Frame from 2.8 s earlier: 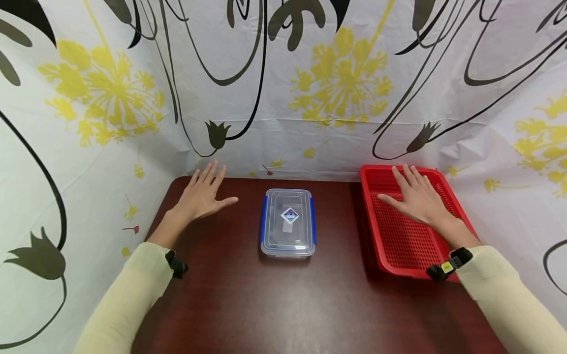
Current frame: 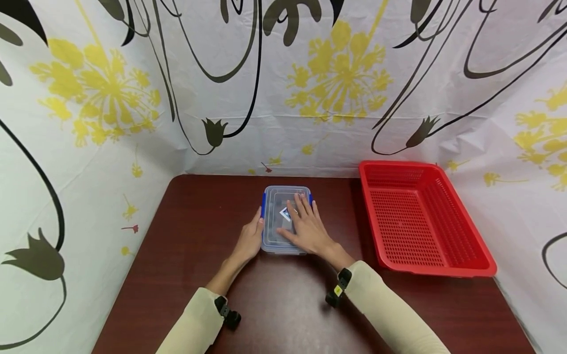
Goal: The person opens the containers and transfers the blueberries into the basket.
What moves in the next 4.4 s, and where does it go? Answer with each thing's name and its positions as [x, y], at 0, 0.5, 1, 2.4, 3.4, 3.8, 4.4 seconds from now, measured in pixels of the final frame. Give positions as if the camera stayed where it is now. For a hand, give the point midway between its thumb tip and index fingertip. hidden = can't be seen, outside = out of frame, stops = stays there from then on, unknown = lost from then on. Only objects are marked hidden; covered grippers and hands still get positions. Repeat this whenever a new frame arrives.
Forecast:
left hand: [266, 212] [265, 213] [262, 217] [296, 221] unknown

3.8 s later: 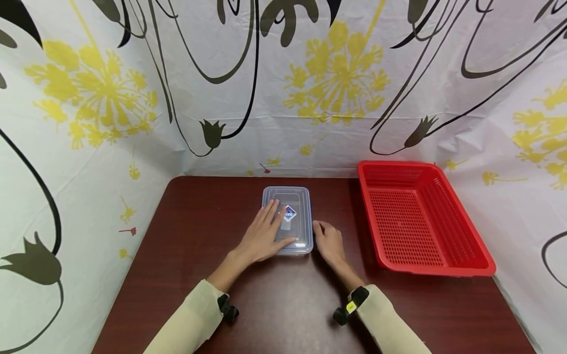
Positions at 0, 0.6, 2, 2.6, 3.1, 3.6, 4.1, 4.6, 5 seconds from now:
clear plastic lid with diamond sticker: [288, 219] [287, 218] [286, 215] [256, 203] [221, 205] [209, 216] [211, 229] stops
left hand: [294, 223] [281, 226] [276, 228] [245, 217] [209, 219] [195, 229] [198, 242] stops
right hand: [320, 221] [310, 224] [308, 229] [279, 219] [242, 219] [225, 228] [226, 240] stops

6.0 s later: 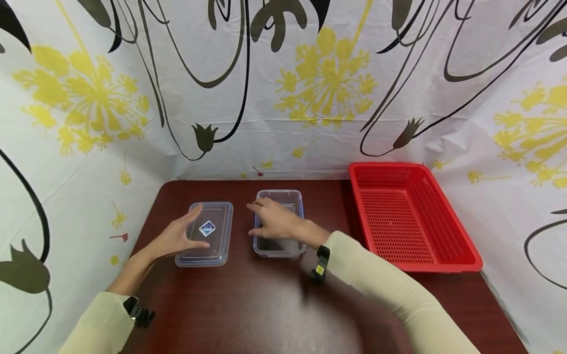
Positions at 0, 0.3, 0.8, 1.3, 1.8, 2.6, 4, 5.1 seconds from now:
blueberry: [267, 244] [267, 244] [267, 244] [267, 244] [267, 245] [271, 246] [356, 182] [378, 209]
left hand: [210, 226] [226, 222] [249, 224] [260, 228] stops
right hand: [253, 220] [274, 223] [281, 243] [279, 247] [276, 248] [276, 246] [364, 184] [384, 211]

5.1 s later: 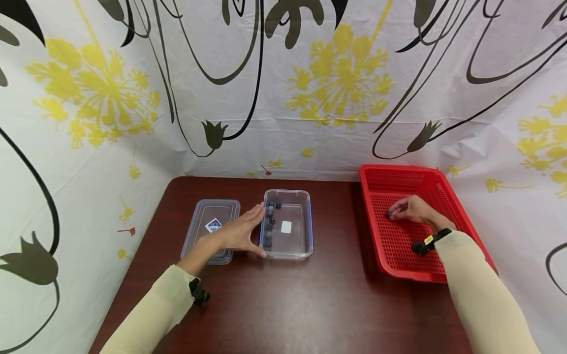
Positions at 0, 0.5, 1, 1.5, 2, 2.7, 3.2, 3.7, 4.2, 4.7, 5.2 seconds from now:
blueberry: [268, 235] [268, 235] [268, 235] [268, 235] [268, 235] [269, 235] [276, 227] [312, 202] [365, 186] [393, 202] [399, 215]
right hand: [395, 216] [395, 201] [342, 195] [294, 219] [281, 230] [276, 235] [282, 225] [318, 204] [371, 189] [399, 203] [404, 215]

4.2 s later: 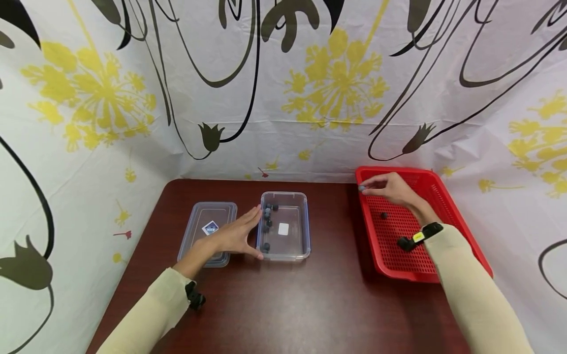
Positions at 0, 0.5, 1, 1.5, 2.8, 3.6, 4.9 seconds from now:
blueberry: [361, 188] [389, 203] [395, 216] stops
blueberry: [266, 247] [266, 247] [266, 247] [266, 247] [266, 247] [266, 247] [285, 226]
right hand: [367, 191] [395, 204] [400, 216] [399, 206] [297, 220] [275, 244] [292, 226]

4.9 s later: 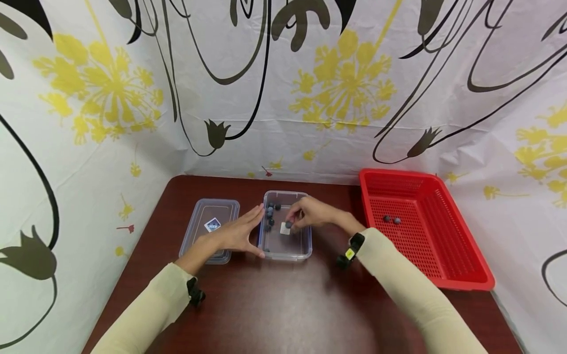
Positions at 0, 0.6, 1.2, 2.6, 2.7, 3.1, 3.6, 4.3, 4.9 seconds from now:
blueberry: [289, 225] [344, 201] [396, 208] hidden hidden [405, 209] stops
right hand: [295, 226] [350, 204] [402, 209] [389, 202] [381, 199] [330, 208] [286, 231] [275, 248] [274, 249]

